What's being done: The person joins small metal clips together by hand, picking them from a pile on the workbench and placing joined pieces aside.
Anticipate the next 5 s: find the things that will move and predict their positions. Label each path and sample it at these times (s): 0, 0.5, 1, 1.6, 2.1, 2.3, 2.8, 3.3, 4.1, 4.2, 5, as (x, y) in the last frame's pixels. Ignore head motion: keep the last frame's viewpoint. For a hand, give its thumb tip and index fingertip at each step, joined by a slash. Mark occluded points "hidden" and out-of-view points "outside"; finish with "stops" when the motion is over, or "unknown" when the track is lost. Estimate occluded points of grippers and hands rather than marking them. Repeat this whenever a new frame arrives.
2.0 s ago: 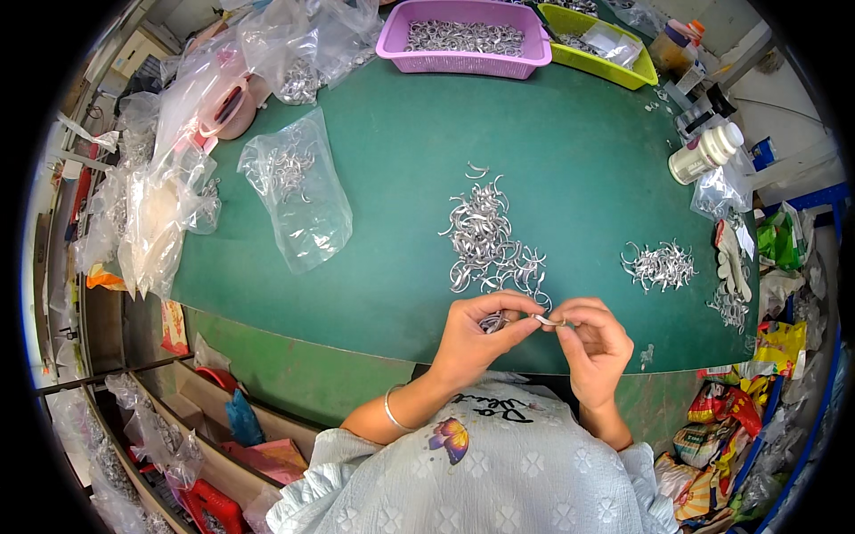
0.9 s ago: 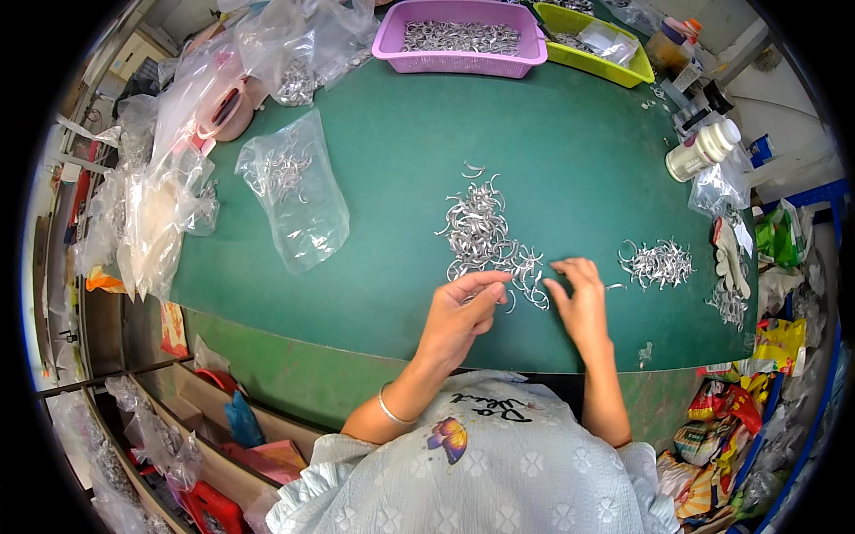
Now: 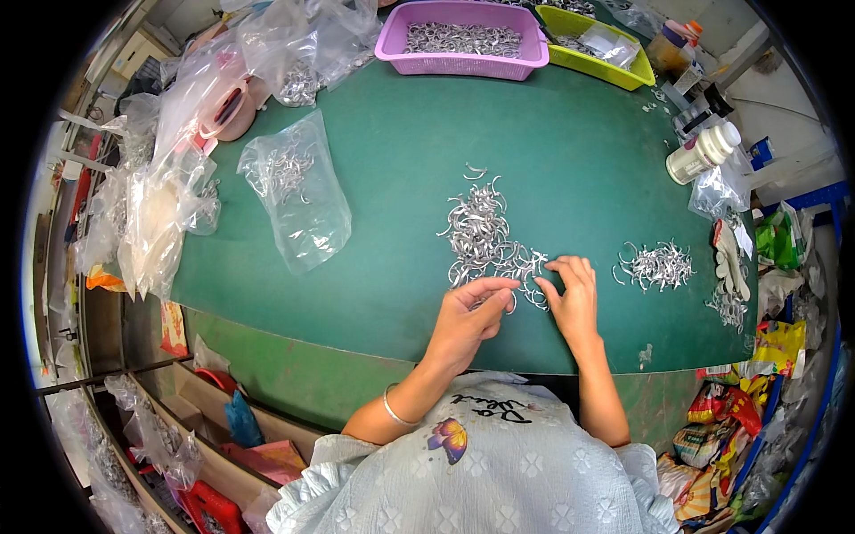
bunch of curved metal clips: hidden (484, 302) (485, 314) (458, 299) (449, 297) (446, 296) (438, 293) (503, 291) (518, 303) (517, 310) (524, 324)
curved silver clip: hidden (537, 297) (543, 313) (531, 293) hidden hidden hidden hidden hidden hidden hidden
curved silver clip: hidden hidden hidden hidden hidden hidden hidden (550, 257) (573, 287) (577, 292) (591, 312)
left hand: (506, 293)/(516, 285) (521, 299)/(523, 278) (523, 310)/(528, 301) (490, 285)/(493, 273) (469, 278)/(475, 272) (463, 275)/(472, 270) (462, 279)/(472, 273) (532, 290)/(531, 265) (558, 296)/(559, 284) (558, 305)/(561, 291) (566, 322)/(573, 309)
right hand: (548, 277)/(553, 270) (555, 304)/(555, 297) (549, 319)/(555, 308) (539, 298)/(538, 289) (485, 180)/(483, 160) (488, 281)/(472, 233) (539, 262)/(540, 253) (563, 253)/(564, 246) (583, 294)/(580, 283) (585, 296)/(580, 285) (594, 312)/(591, 306)

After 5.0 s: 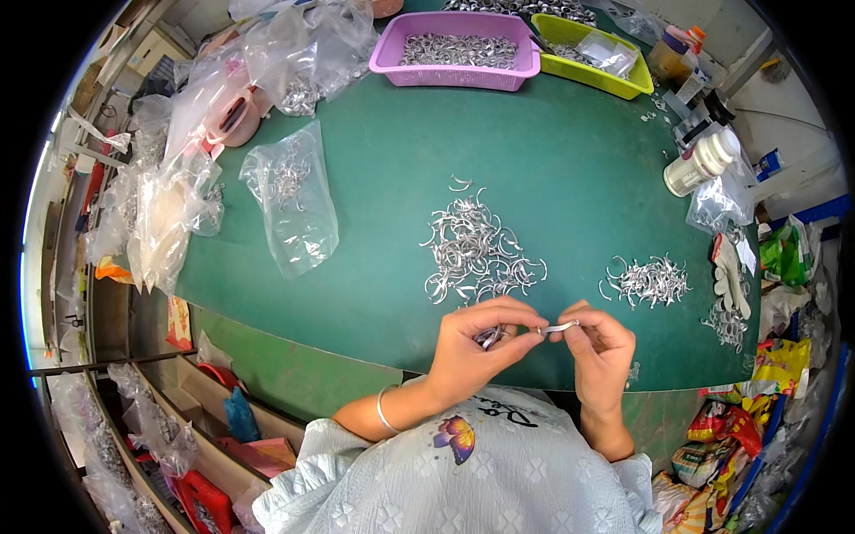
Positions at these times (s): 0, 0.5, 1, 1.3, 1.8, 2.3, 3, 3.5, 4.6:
bunch of curved metal clips: (489, 336) (478, 325) (468, 316) (475, 317) (487, 319) (493, 321) (499, 324) (457, 324) (490, 326)
curved silver clip: (560, 327) (530, 316) hidden hidden hidden hidden hidden hidden hidden
curved silver clip: hidden hidden (530, 279) (525, 315) (536, 321) (537, 328) (545, 312) hidden hidden
left hand: (533, 336)/(540, 324) (508, 306)/(513, 314) (478, 279)/(488, 291) (510, 299)/(525, 300) (521, 316)/(530, 309) (522, 320)/(537, 318) (526, 318)/(543, 318) (468, 278)/(484, 274) (531, 325)/(532, 313)
right hand: (564, 328)/(561, 321) (551, 320)/(545, 309) (537, 284)/(540, 281) (538, 324)/(537, 317) (541, 337)/(548, 322) (539, 342)/(548, 326) (544, 332)/(554, 323) (576, 280)/(584, 269) (551, 325)/(553, 309)

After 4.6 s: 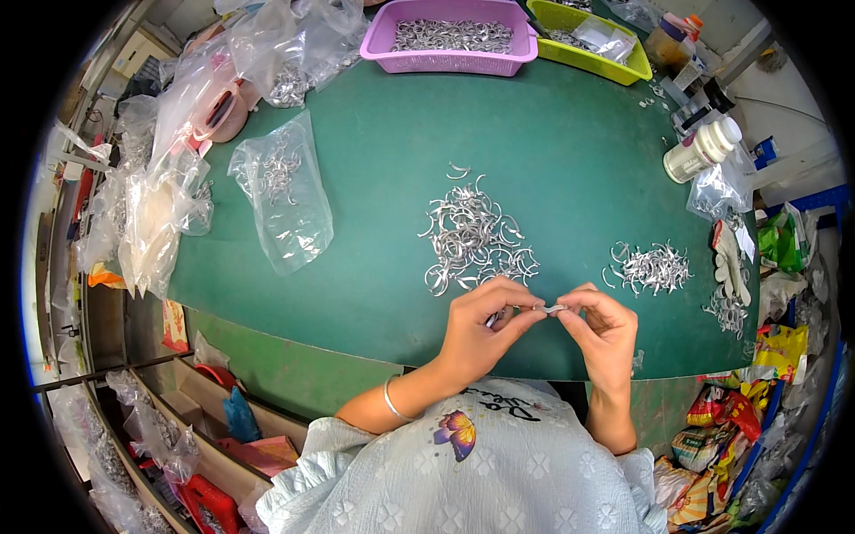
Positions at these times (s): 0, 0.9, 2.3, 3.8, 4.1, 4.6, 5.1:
bunch of curved metal clips: (494, 319) hidden (486, 302) (470, 323) (474, 323) hidden hidden
curved silver clip: (552, 308) (716, 315) hidden hidden hidden hidden hidden
curved silver clip: hidden hidden (526, 307) (522, 326) (525, 328) (616, 269) hidden
left hand: (536, 317)/(537, 304) (522, 327)/(527, 309) (515, 301)/(523, 285) (505, 322)/(515, 312) (507, 323)/(519, 315) (472, 292)/(483, 279) (471, 293)/(483, 283)
right hand: (557, 316)/(559, 299) (713, 318)/(718, 317) (542, 316)/(543, 311) (532, 335)/(538, 322) unknown

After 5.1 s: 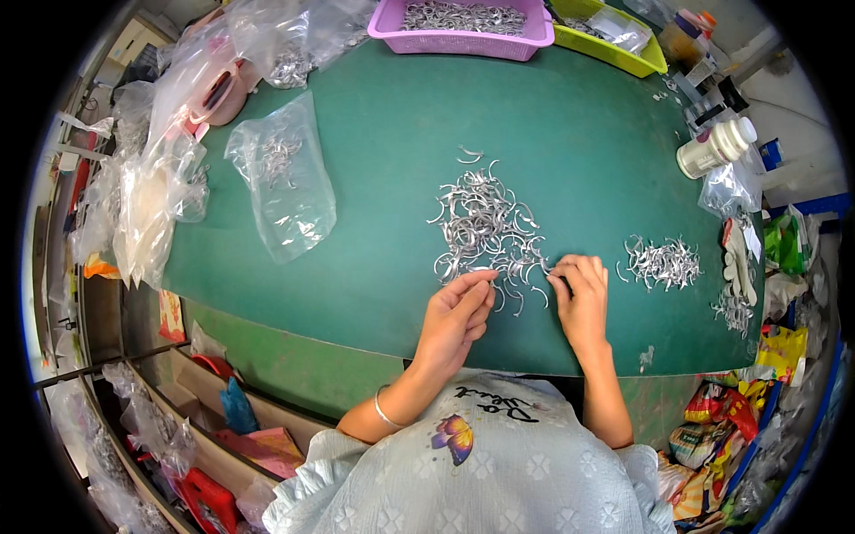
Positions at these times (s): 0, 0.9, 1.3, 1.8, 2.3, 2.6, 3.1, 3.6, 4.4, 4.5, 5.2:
curved silver clip: (546, 271) (548, 320) (554, 323) (556, 327) (556, 329) (555, 330) (517, 137) hidden hidden hidden hidden
curved silver clip: hidden hidden hidden hidden hidden hidden hidden (540, 261) (553, 309) (554, 313) (561, 323)
left hand: (484, 284)/(496, 274) (529, 320)/(531, 309) (531, 326)/(535, 313) (536, 327)/(543, 320) (533, 330)/(539, 322) (530, 323)/(541, 319) (496, 144)/(502, 147) (495, 171)/(508, 168) (535, 321)/(539, 306) (535, 322)/(541, 306) (540, 329)/(546, 316)
right hand: (555, 277)/(560, 271) (557, 328)/(567, 306) (558, 332)/(573, 306) (561, 335)/(579, 317) (562, 340)/(581, 322) (562, 336)/(581, 320) (560, 272)/(564, 255) (548, 269)/(550, 257) (556, 316)/(566, 294) (557, 318)/(568, 299) (565, 328)/(575, 318)

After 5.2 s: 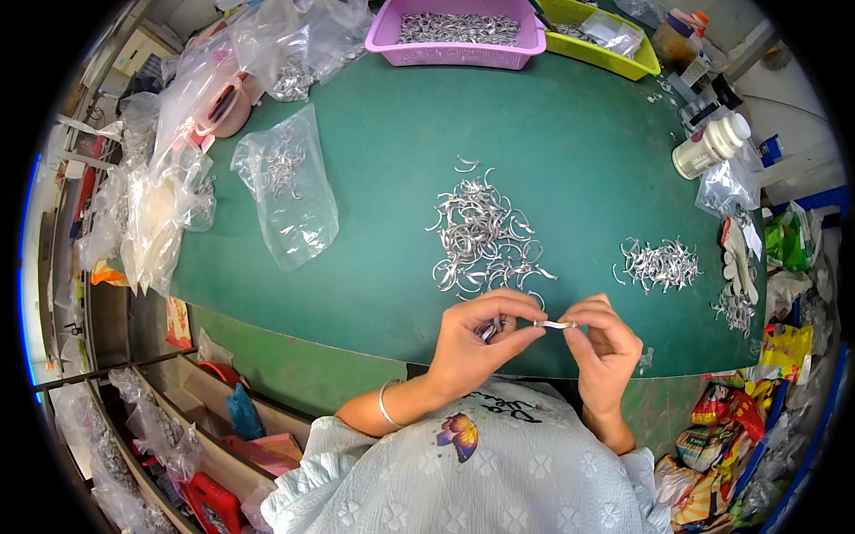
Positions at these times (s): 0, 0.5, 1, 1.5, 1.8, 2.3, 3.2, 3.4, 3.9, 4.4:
bunch of curved metal clips: (489, 328) (489, 332) (490, 333) (491, 333) (493, 333) (492, 333) (487, 345) (488, 348) (491, 348) (489, 337)
left hand: (535, 331)/(539, 318) (535, 334)/(542, 320) (536, 337)/(540, 324) (536, 335)/(540, 321) (540, 336)/(543, 322) (537, 336)/(541, 324) (537, 345)/(540, 333) (536, 349)/(539, 337) (541, 350)/(548, 337) (533, 336)/(543, 323)
right hand: (559, 330)/(568, 320) (564, 333)/(574, 323) (566, 337)/(576, 330) (564, 336)/(575, 330) (566, 341)/(577, 334) (564, 340)/(577, 332) (564, 334)/(569, 327) (565, 335)/(569, 328) (564, 334)/(566, 329) (565, 345)/(575, 336)

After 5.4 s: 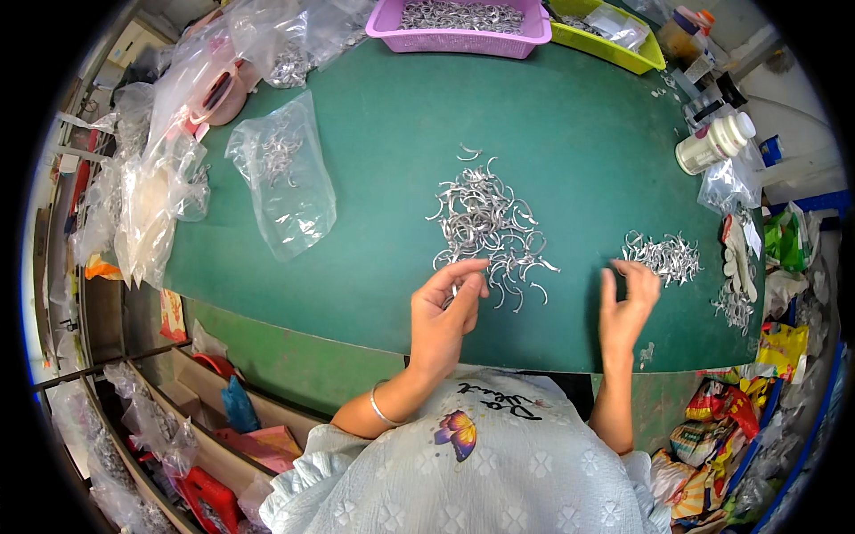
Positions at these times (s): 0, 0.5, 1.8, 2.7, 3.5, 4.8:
bunch of curved metal clips: (454, 290) (492, 303) (497, 324) (493, 342) (486, 322) (487, 311)
curved silver clip: (549, 266) (539, 293) (552, 333) (553, 303) hidden hidden
left hand: (476, 279)/(485, 262) (529, 303)/(532, 280) (540, 330)/(551, 321) (525, 297)/(541, 318) (480, 306)/(480, 312) (527, 307)/(534, 300)
right hand: (609, 273)/(618, 263) (554, 312)/(558, 303) (556, 351)/(571, 337) (577, 314)/(560, 322) (550, 247)/(558, 247) (553, 313)/(560, 299)

